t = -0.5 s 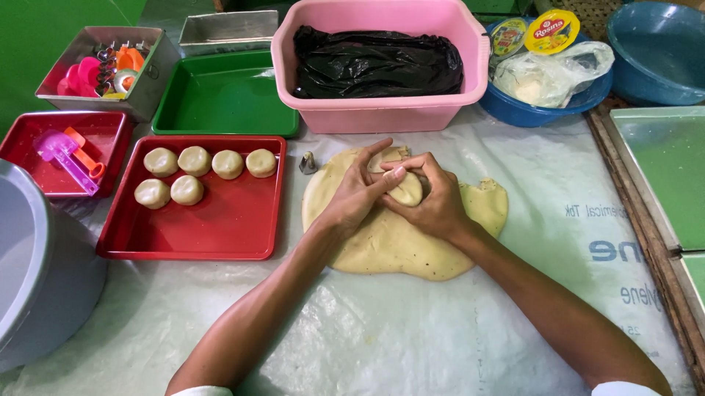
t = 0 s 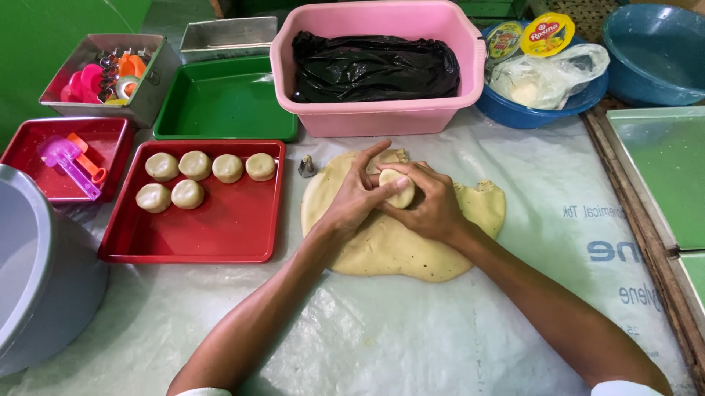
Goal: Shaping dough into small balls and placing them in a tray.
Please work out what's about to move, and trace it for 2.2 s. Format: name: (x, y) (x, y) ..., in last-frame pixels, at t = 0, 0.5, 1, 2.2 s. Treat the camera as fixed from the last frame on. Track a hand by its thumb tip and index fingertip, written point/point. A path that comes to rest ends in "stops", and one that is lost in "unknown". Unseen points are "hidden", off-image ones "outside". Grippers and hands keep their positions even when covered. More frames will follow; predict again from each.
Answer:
left hand: (403, 187)/(386, 144) (409, 196)/(389, 142) (398, 181)/(390, 151) (412, 200)/(398, 144)

